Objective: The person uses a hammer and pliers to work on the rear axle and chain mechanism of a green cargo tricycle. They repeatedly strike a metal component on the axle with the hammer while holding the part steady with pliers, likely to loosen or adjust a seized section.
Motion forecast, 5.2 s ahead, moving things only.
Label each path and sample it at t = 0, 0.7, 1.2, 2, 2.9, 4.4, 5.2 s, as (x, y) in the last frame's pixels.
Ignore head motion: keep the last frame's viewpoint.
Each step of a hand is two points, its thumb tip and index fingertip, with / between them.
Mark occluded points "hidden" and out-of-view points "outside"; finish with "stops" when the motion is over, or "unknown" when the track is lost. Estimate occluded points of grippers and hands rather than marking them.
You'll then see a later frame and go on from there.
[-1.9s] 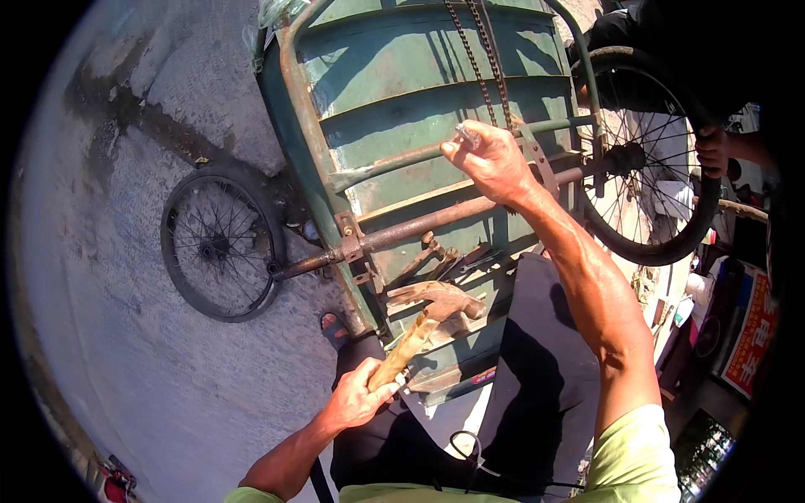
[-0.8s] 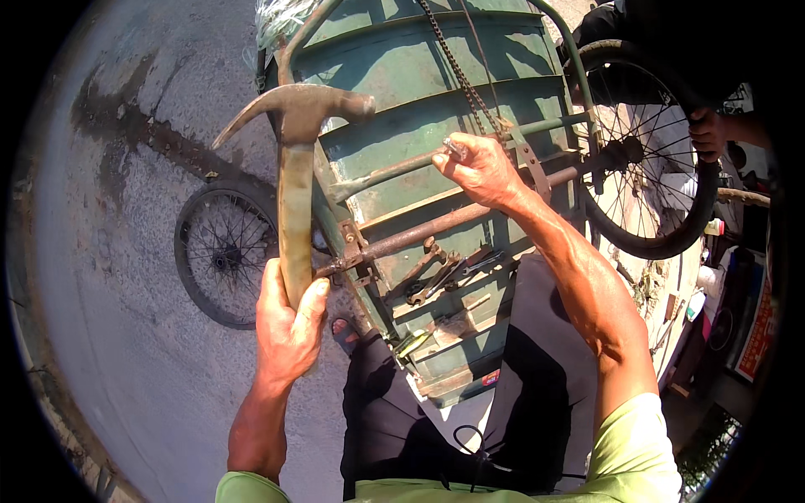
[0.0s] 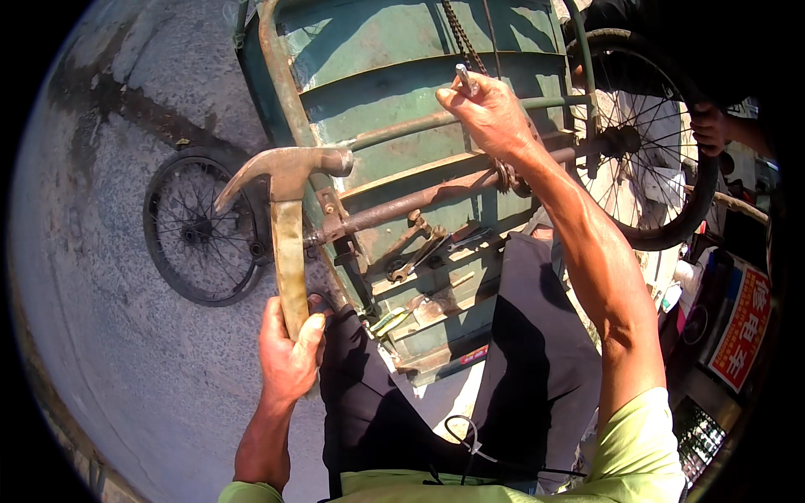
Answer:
claw hammer with wooden handle: (288, 239) (285, 73) (261, 159) (543, 137) (360, 348) (403, 264) (410, 267)
long screwdriver with red and blue handle: (465, 82) (445, 93) (430, 156) (463, 314) (484, 319) (468, 342) (467, 343)
left hand: (323, 312)/(306, 308) (291, 197)/(274, 182) (287, 249)/(272, 243) (496, 161)/(490, 141) (358, 368)/(342, 367) (401, 294)/(383, 290) (407, 297)/(392, 281)
right hand: (437, 92)/(461, 107) (427, 105)/(445, 114) (411, 162)/(433, 161) (461, 329)/(461, 317) (450, 338)/(454, 328) (436, 365)/(440, 354) (436, 369)/(445, 357)

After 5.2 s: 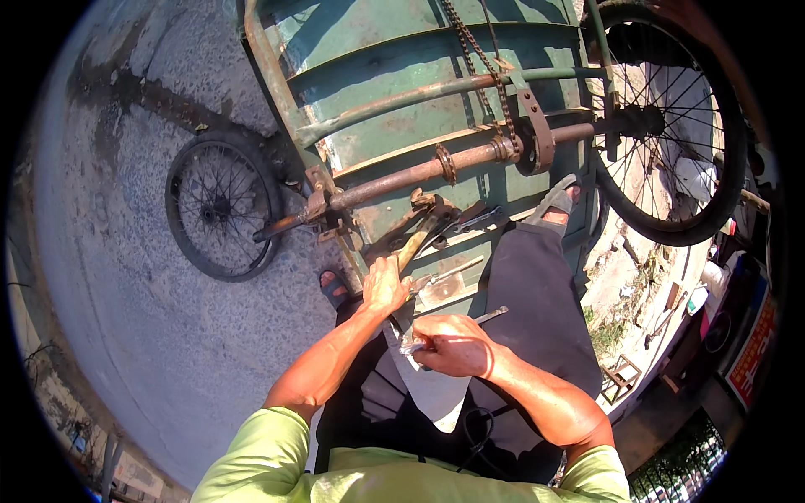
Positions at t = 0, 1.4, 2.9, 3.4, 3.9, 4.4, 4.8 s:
long screwdriver with red and blue handle: (453, 331) (459, 324) (460, 324) (462, 323) (461, 320) (462, 318) (509, 268)
left hand: (409, 277)/(395, 260) (406, 194)/(402, 178) (433, 201)/(418, 195) (419, 191)/(412, 176) (430, 198)/(421, 186) (419, 189)/(417, 175) (419, 185)/(417, 178)
right hand: (418, 353)/(428, 343) (420, 347)/(432, 336) (421, 349)/(431, 339) (425, 348)/(434, 337) (420, 347)/(431, 337) (427, 341)/(435, 331) (476, 273)/(486, 274)

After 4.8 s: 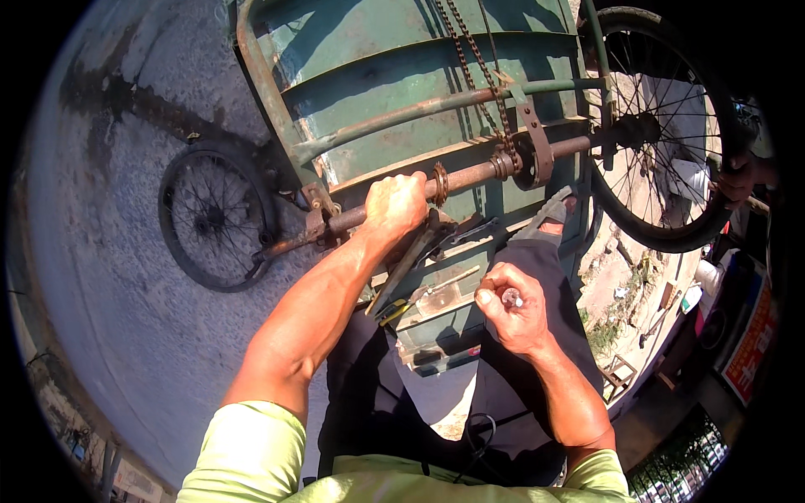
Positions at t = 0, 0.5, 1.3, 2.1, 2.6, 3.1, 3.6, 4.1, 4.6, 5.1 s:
claw hammer with wooden handle: (404, 263) (404, 263) (404, 263) (404, 263) (414, 251) (399, 278) (352, 343) (357, 354) (360, 348) (382, 263)
long screwdriver with red and blue handle: (511, 298) (546, 165) (558, 224) (484, 226) (487, 218) stops
small rusty round-headed hammer: hidden hidden hidden hidden (405, 232) (405, 232) (415, 231) (470, 258) (506, 218) (498, 196)
left hand: (415, 200)/(413, 192) (417, 200)/(417, 188) (415, 197)/(412, 185) (428, 208)/(427, 185) (414, 269)/(401, 257) (396, 304)/(385, 292) (354, 366)/(344, 357) (357, 377)/(346, 366) (360, 369)/(351, 355) (389, 304)/(377, 272)
right hand: (476, 294)/(485, 294) (552, 147)/(547, 149) (559, 203)/(554, 205) (497, 208)/(500, 210) (465, 256)/(461, 251) (442, 252)/(439, 249) (401, 233)/(411, 245) (459, 247)/(455, 250) (484, 222)/(464, 238) (471, 197)/(452, 212)

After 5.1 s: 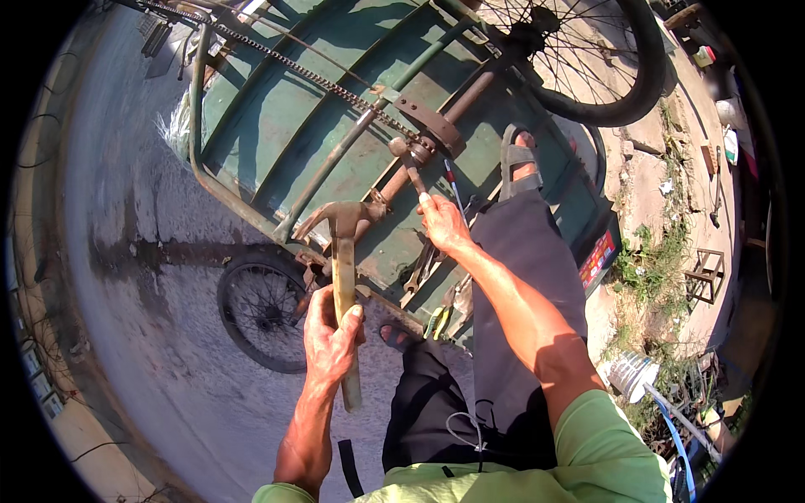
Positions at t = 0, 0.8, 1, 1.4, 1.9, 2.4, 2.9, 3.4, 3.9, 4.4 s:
claw hammer with wooden handle: (343, 279) (212, 182) (366, 186) (326, 196) (339, 169) (364, 191) (343, 238) (365, 212) (191, 186) (335, 210)
left hand: (360, 307)/(347, 288) (341, 200)/(331, 183) (360, 219)/(350, 212) (352, 222)/(345, 225) (359, 196)/(349, 199) (385, 220)/(378, 225) (372, 258)/(366, 270) (382, 237)/(371, 234) (314, 212)/(308, 200) (367, 230)/(361, 245)

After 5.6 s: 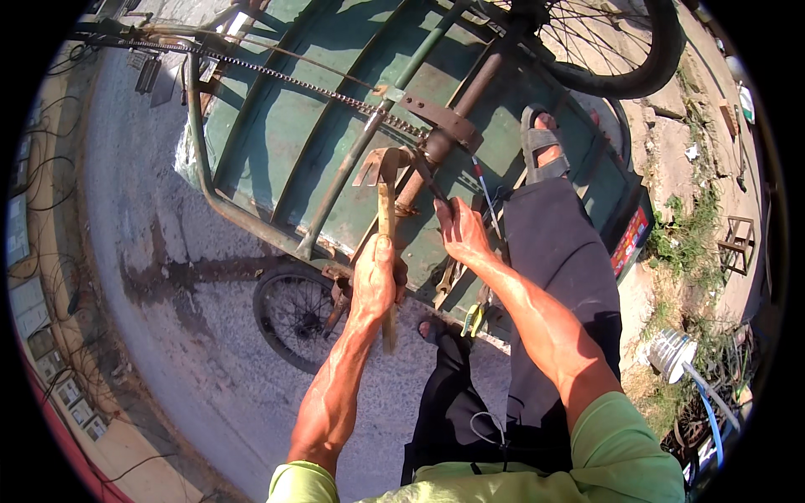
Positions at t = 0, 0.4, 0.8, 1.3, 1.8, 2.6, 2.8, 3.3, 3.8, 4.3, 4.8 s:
claw hammer with wooden handle: (386, 226) (386, 224) (372, 250) (387, 234) (183, 347) (382, 276) (387, 272) (404, 239) (234, 360) (379, 295) (415, 346)
small rusty round-headed hammer: (434, 190) (429, 196) (426, 190) (442, 184) (441, 182) (445, 181) (445, 179) (451, 175) (457, 171) (451, 193) (468, 257)
left hand: (380, 236)/(401, 246) (385, 234)/(399, 255) (361, 263)/(402, 274) (384, 250)/(412, 264) (230, 349)/(305, 274) (375, 287)/(413, 299) (380, 284)/(417, 297) (398, 250)/(439, 261) (279, 350)/(337, 303) (382, 316)/(419, 311) (438, 360)/(444, 370)
right hand: (440, 201)/(449, 212) (432, 209)/(442, 220) (436, 204)/(448, 212) (446, 198)/(457, 212) (444, 199)/(455, 213) (456, 195)/(474, 199) (458, 194)/(476, 197) (465, 187)/(486, 192) (467, 185)/(487, 193) (467, 206)/(484, 208) (485, 269)/(491, 263)

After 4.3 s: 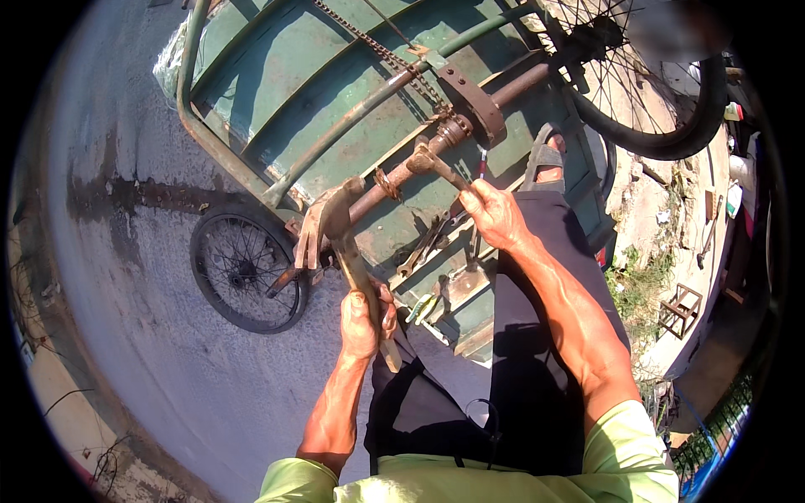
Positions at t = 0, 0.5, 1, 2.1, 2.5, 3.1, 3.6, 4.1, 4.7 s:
claw hammer with wooden handle: (355, 270) (374, 332) (370, 337) (413, 248) (415, 259) (409, 250) stops
small rusty round-headed hammer: (453, 179) (433, 246) (436, 257) stops
pliers with yellow-green handles: (426, 304) (426, 304) (426, 304) (426, 304) (426, 304) (434, 307) (439, 312) (409, 315) (439, 301)
short metal punch: hidden hidden hidden hidden hidden (391, 328) (362, 330) (352, 311) (385, 285)
left hand: (352, 294)/(386, 295) (387, 347)/(388, 357) (383, 347)/(383, 357) (415, 278)/(400, 260) (416, 326)/(416, 322) (400, 338)/(399, 331) (371, 331)/(364, 322) (351, 312)/(354, 298) (376, 285)/(386, 274)
right hand: (462, 197)/(474, 204) (448, 262)/(454, 257) (463, 282)/(469, 273) (466, 317)/(469, 321) (419, 336)/(422, 331) (435, 303)/(446, 304) (441, 323)/(449, 322) (412, 344)/(408, 323) (433, 329)/(434, 297)

